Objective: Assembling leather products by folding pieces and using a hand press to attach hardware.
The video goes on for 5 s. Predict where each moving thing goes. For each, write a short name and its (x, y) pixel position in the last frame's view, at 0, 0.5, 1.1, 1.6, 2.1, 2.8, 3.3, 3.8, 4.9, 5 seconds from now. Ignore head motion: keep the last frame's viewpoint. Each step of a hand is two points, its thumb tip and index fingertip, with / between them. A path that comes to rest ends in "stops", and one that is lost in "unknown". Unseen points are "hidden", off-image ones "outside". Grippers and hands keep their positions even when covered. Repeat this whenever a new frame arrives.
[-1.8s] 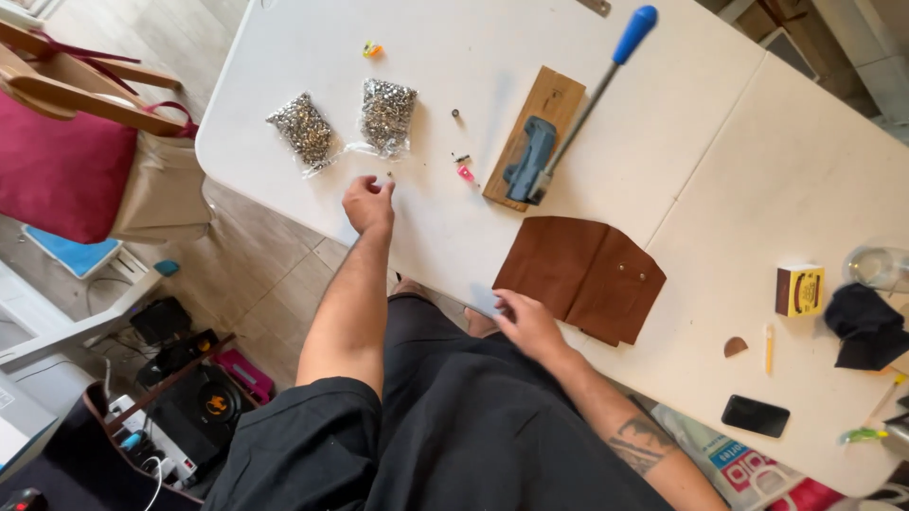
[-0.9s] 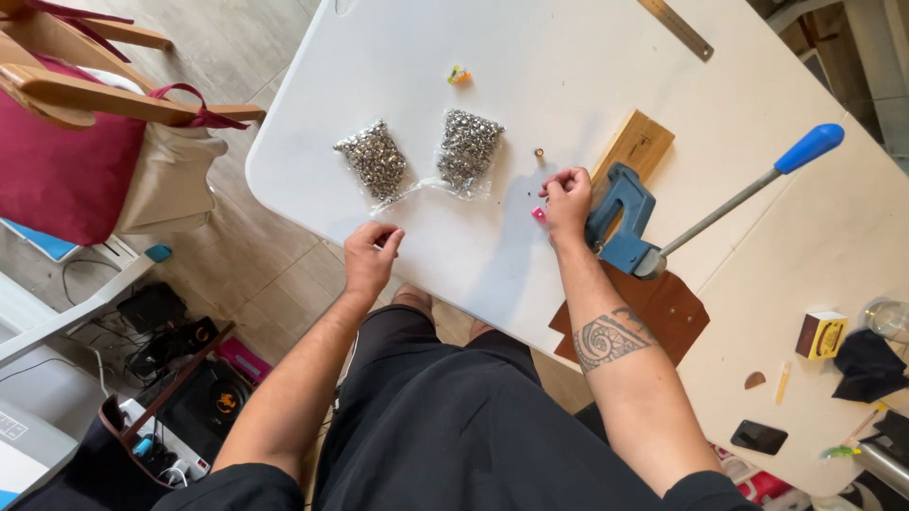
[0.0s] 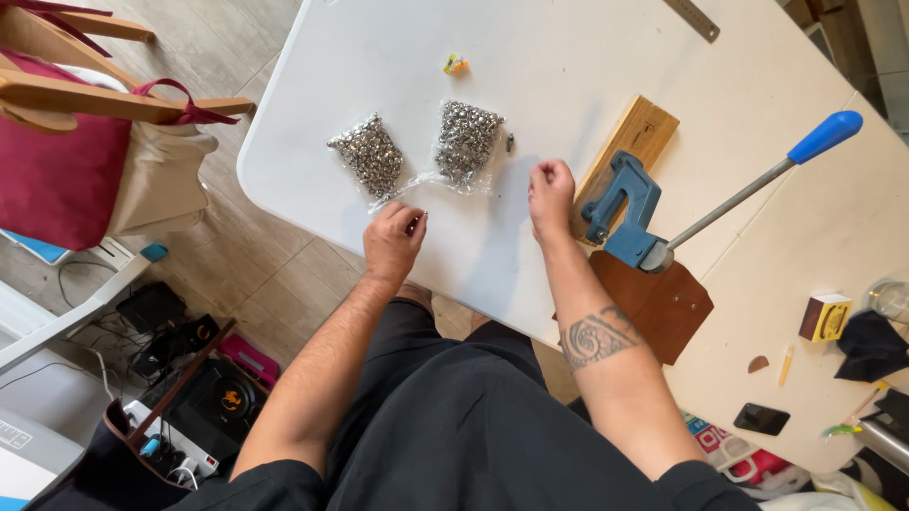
clear bag of silver rivets: (466, 143) (466, 143) (466, 143) (473, 144) (480, 201) (478, 263) (508, 294) (497, 269) (467, 237) (466, 241)
round metal press die: (510, 142) (523, 151) (510, 251) (518, 246) (526, 242) (709, 285) (727, 311) (745, 338) stops
left hand: (424, 216)/(421, 218) (473, 203)/(473, 208) (457, 204)/(454, 202) (453, 181)/(452, 188) (475, 208)/(472, 214) (463, 262)/(464, 270) (492, 291)/(488, 294) (484, 263)/(473, 263) (459, 251)/(463, 243) (466, 246)/(459, 245)
right hand: (532, 173)/(537, 167) (519, 161)/(523, 161) (513, 237)/(507, 241) (489, 183)/(496, 198) (507, 232)/(511, 244) (705, 291)/(703, 283) (731, 314)/(755, 316) (510, 278)/(520, 256) (468, 237)/(466, 239) (470, 240)/(468, 239)

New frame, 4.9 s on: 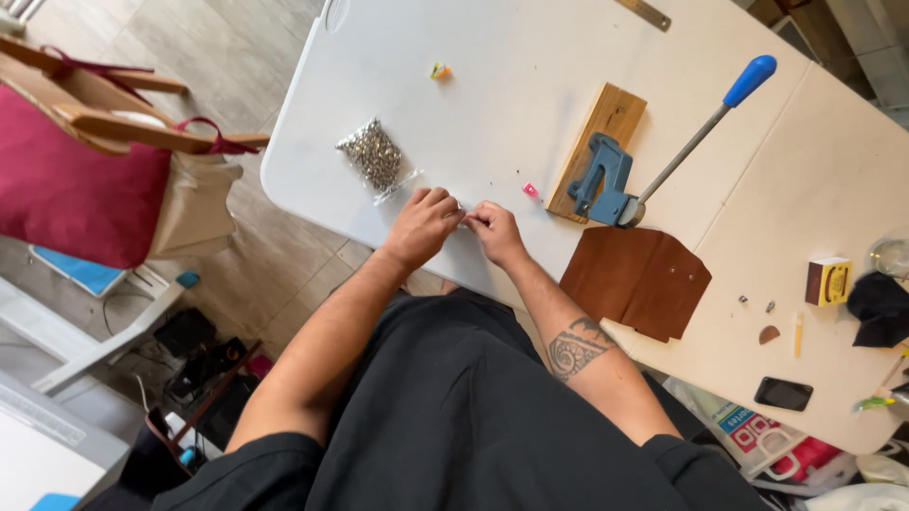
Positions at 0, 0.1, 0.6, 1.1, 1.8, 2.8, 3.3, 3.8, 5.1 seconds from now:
clear bag of silver rivets: (462, 216) (462, 221) (462, 223) (464, 220) (440, 206) (435, 230) (458, 209) (558, 174) (567, 182)
clear bag of darker metal rivets: (374, 156) (374, 156) (374, 156) (374, 156) (374, 156) (376, 149) (380, 148) (421, 167) (431, 210)
small pink clip: (531, 190) (531, 190) (530, 192) (485, 213) (465, 215) (477, 215) (482, 215) (571, 203) (582, 216)
left hand: (455, 228)/(457, 219) (461, 225)/(455, 224) (456, 222)/(451, 225) (459, 219)/(454, 222) (419, 194)/(417, 187) (388, 182)/(386, 181) (373, 164)/(371, 168) (415, 171)/(414, 174) (406, 209)/(410, 202)
right hand: (463, 218)/(462, 220) (466, 222)/(464, 222) (528, 192)/(537, 196) (482, 215)/(488, 207) (462, 220)/(462, 208) (439, 279)/(436, 258) (475, 214)/(481, 215) (563, 199)/(566, 202) (448, 208)/(447, 205)

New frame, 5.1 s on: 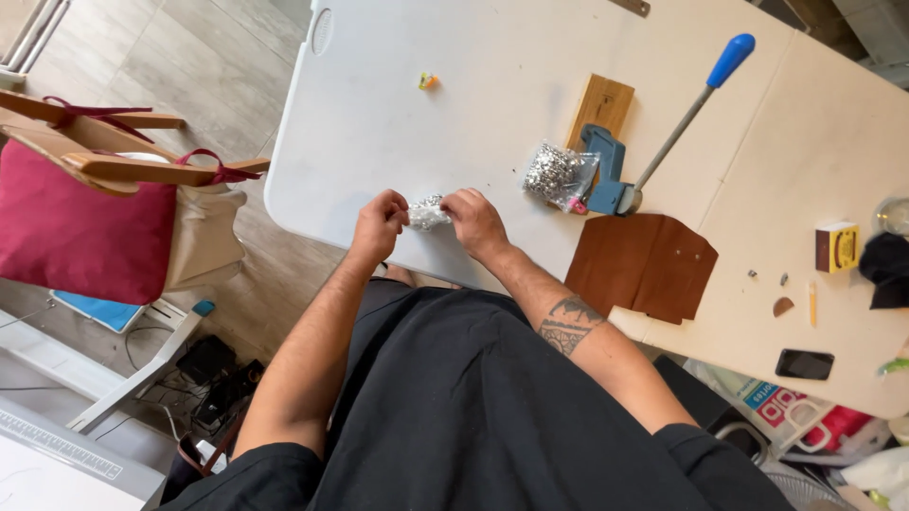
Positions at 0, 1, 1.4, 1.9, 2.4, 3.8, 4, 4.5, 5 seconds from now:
clear bag of silver rivets: (558, 175) (558, 175) (558, 175) (558, 175) (558, 175) (558, 175) (558, 175) (555, 172) (555, 199)
clear bag of darker metal rivets: (428, 213) (434, 207) (432, 209) (430, 209) (433, 206) (425, 209) (426, 204) (429, 205) (443, 233)
small pink clip: (578, 206) (578, 206) (578, 206) (578, 206) (578, 206) (578, 206) (578, 206) (565, 205) (560, 220)
small orange clip: (430, 82) (430, 82) (430, 78) (431, 148) (433, 225) (409, 211) (410, 209) (412, 201) (416, 222)
small yellow-green clip: (423, 81) (423, 81) (423, 81) (423, 81) (423, 81) hidden (442, 121) hidden hidden
left hand: (403, 215)/(407, 208) (424, 214)/(420, 217) (423, 214)/(416, 221) (422, 219)/(417, 219) (425, 215)/(420, 217) (409, 216)/(411, 204) (409, 215)/(408, 212) (393, 200)/(393, 199) (373, 210)/(369, 208)
right hand: (444, 209)/(443, 207) (437, 206)/(441, 206) (441, 102)/(433, 71) (431, 167)/(439, 165) (436, 229)/(436, 219) (426, 89)/(421, 85) (441, 125)/(445, 127) (547, 190)/(547, 203) (534, 206)/(531, 222)

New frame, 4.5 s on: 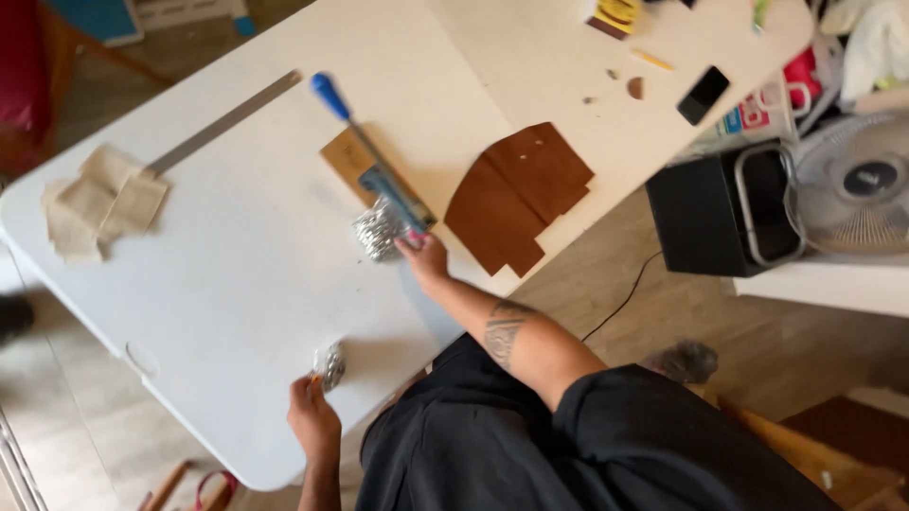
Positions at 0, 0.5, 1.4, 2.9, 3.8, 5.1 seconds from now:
clear bag of silver rivets: (381, 229) (399, 250) (589, 362) outside outside outside
clear bag of darker metal rivets: (330, 365) (359, 368) (528, 357) hidden outside outside
small pink clip: (415, 237) (418, 257) (604, 342) outside outside outside
small orange clip: (314, 380) (329, 389) (538, 332) hidden outside outside
left hand: (314, 382)/(315, 378) (316, 397)/(314, 398) (546, 337)/(542, 338) (631, 203)/(621, 198) (619, 129)/(602, 122) (772, 57)/(763, 44)
right hand: (397, 238)/(411, 241) (397, 265)/(409, 275) (580, 347)/(578, 347) outside (749, 55)/(753, 51) (715, 59)/(713, 66)

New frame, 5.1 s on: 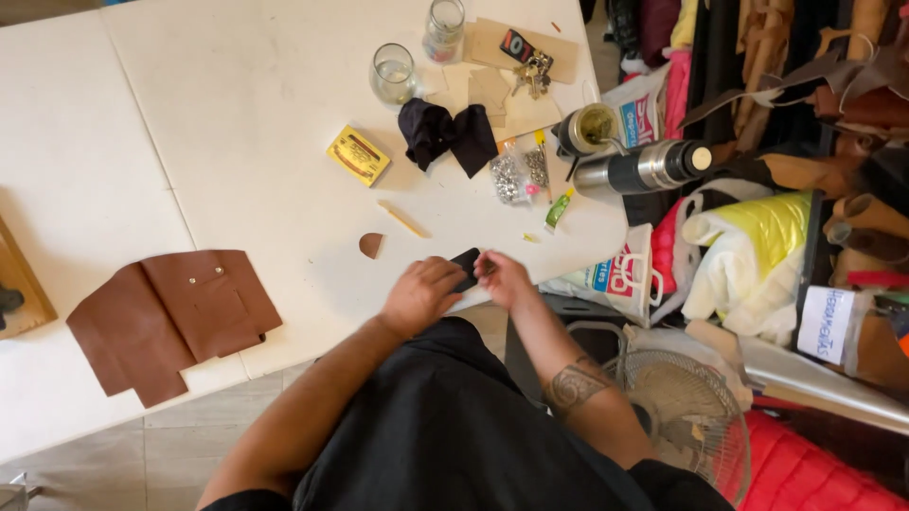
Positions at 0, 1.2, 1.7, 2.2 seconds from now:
left hand: (462, 296)/(462, 276) (337, 349)/(339, 341) (331, 355)/(333, 346) (414, 327)/(413, 320)
right hand: (488, 248)/(481, 254) (480, 343)/(480, 337) (516, 359)/(519, 359) (596, 291)/(595, 291)

